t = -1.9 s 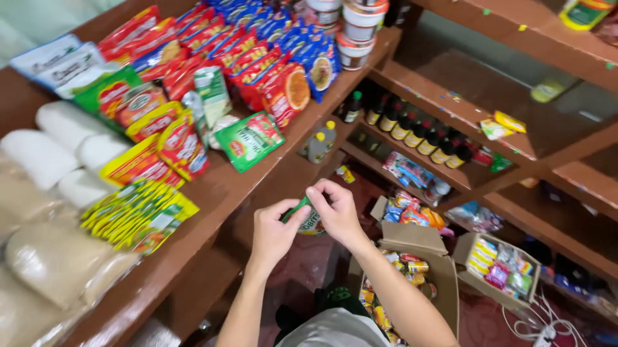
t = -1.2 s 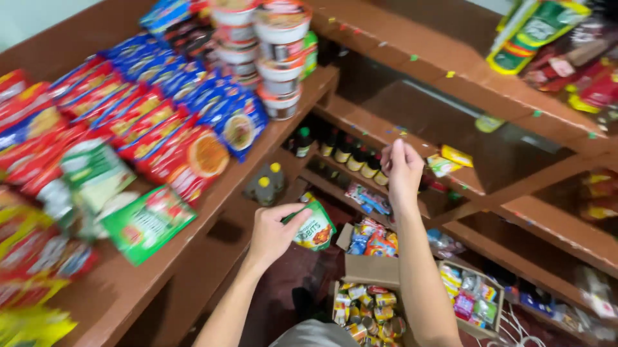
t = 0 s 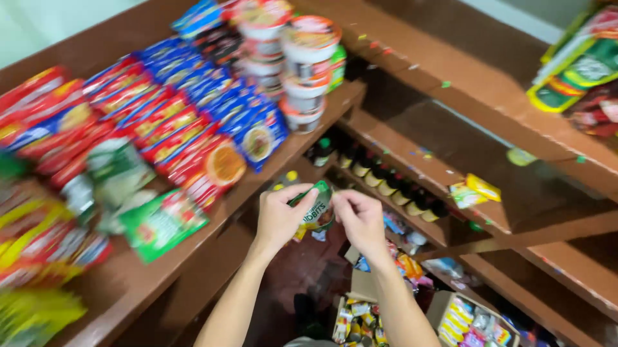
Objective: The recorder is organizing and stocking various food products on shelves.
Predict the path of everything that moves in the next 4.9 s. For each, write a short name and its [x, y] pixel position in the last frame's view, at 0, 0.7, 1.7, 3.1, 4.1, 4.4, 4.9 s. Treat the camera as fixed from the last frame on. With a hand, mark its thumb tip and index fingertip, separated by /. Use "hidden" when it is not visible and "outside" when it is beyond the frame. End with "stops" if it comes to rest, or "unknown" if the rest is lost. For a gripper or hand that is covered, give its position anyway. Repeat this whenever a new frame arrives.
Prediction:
green pineapple tidbits pouch: [317, 205] outside outside outside outside outside outside
yellow push pin: [388, 173] outside outside outside outside hidden hidden
left hand: [315, 193]/[314, 186] outside outside outside outside outside outside
right hand: [339, 194]/[333, 203] outside outside outside outside outside outside

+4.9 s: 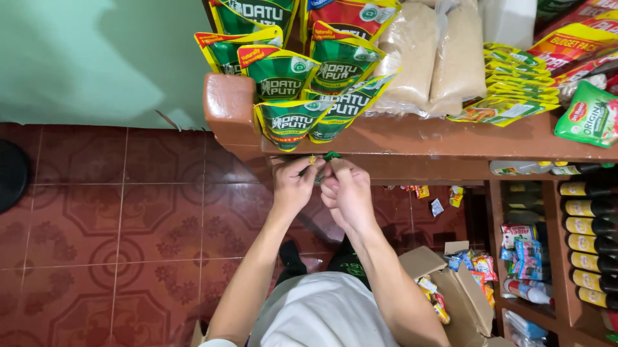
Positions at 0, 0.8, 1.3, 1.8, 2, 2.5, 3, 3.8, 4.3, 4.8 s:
left hand: [319, 161]/[320, 157] [321, 156]/[318, 154] [320, 153]/[318, 150] [319, 155]/[318, 152] [319, 155]/[317, 153] [316, 153]/[312, 151] [321, 153]/[318, 151] [319, 157]/[317, 155] [315, 167]/[308, 159] [292, 157]/[281, 152]
right hand: [336, 158]/[331, 174] [334, 156]/[327, 167] [327, 158]/[329, 164] [332, 153]/[326, 167] [323, 161]/[323, 163] [329, 151]/[322, 166] [337, 151]/[331, 163] [334, 153]/[323, 170] [329, 156]/[324, 166] [336, 171]/[352, 152]

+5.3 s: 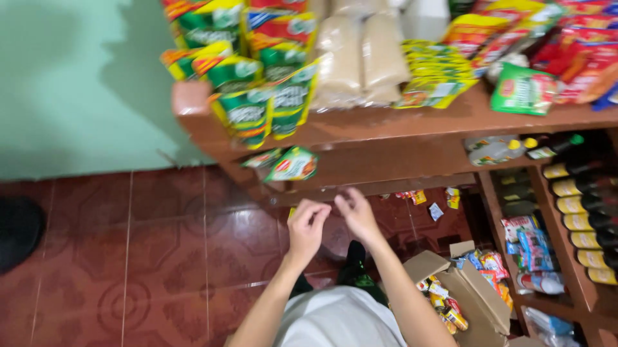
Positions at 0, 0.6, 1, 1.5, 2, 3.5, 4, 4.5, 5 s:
green Del Monte Original tomato sauce pouch: [523, 92] [523, 92] [523, 92] [536, 106] [513, 157] outside outside outside outside
left hand: [325, 208]/[324, 207] [440, 202]/[436, 206] [489, 129]/[480, 107] [505, 113]/[500, 106] [512, 133]/[514, 126] outside outside outside outside
right hand: [339, 197]/[340, 187] [440, 200]/[433, 193] [507, 183]/[497, 177] [528, 142]/[528, 132] [537, 145]/[511, 148] outside outside outside outside

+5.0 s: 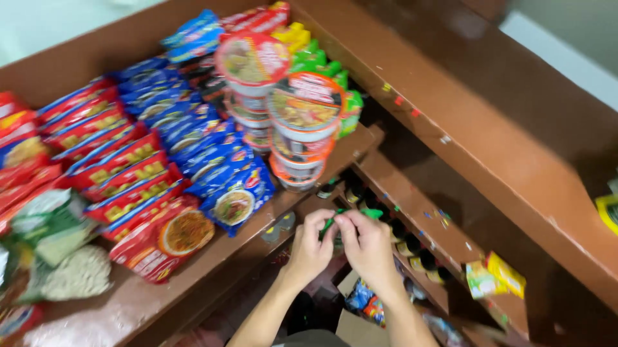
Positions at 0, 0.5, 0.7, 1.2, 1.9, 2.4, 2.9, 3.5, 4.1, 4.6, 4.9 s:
green Del Monte Original tomato sauce pouch: [340, 224] [251, 287] outside outside outside outside outside outside outside outside outside
left hand: [337, 225]/[327, 211] [235, 302]/[232, 285] outside outside outside outside outside outside outside outside outside
right hand: [337, 217]/[338, 222] [225, 302]/[232, 299] outside outside outside outside outside outside outside outside outside

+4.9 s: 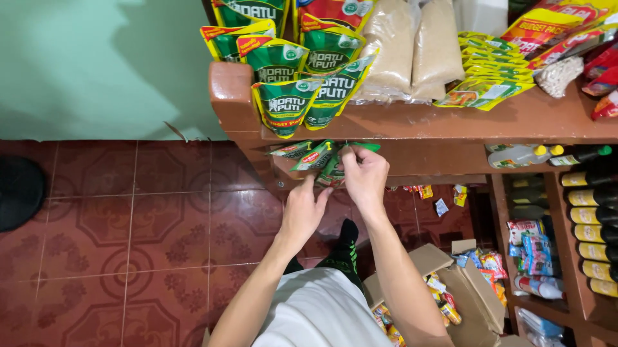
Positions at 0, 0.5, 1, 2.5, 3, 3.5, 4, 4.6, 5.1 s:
green Del Monte Original tomato sauce pouch: [338, 165] [339, 164] [339, 164] [345, 154] [352, 176] [350, 197] [343, 205] [338, 192] [328, 185]
green push pin: [346, 146] [347, 145] hidden hidden hidden hidden hidden [355, 170] [348, 166]
left hand: [330, 188]/[317, 177] [334, 186]/[320, 176] [332, 185]/[321, 176] [336, 165]/[330, 146] [346, 179]/[338, 176] [334, 187]/[334, 181] [344, 192]/[351, 177] [341, 189]/[349, 179] [330, 180]/[338, 175]
right hand: [347, 148]/[341, 151] [348, 149]/[340, 153] [348, 144]/[340, 150] [350, 137]/[340, 150] [375, 179]/[371, 192] [390, 183]/[381, 194] [372, 184]/[365, 193] [361, 175]/[358, 185] [352, 167]/[345, 181]

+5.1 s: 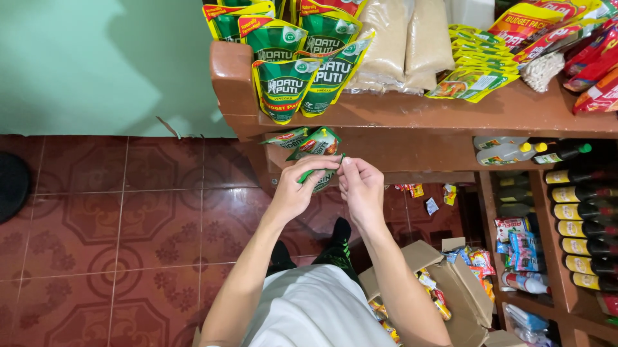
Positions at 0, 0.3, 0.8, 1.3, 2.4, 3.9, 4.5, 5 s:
green Del Monte Original tomato sauce pouch: [324, 176] [319, 175] [330, 166] [336, 152] [337, 151] [333, 155] [331, 156] [327, 153]
green push pin: [344, 157] [339, 155] [345, 152] [338, 136] [342, 134] [339, 139] hidden hidden
left hand: [326, 171]/[334, 166] [318, 166]/[327, 164] [329, 162]/[327, 149] [331, 144]/[326, 139] [330, 142]/[325, 139] [327, 144]/[322, 141] stops
right hand: [347, 159]/[341, 173] [344, 156]/[341, 164] [344, 157]/[348, 153] [337, 141]/[343, 139] [341, 139]/[347, 134] [340, 146]/[353, 143] [344, 135]/[340, 144] [336, 136]/[338, 145]

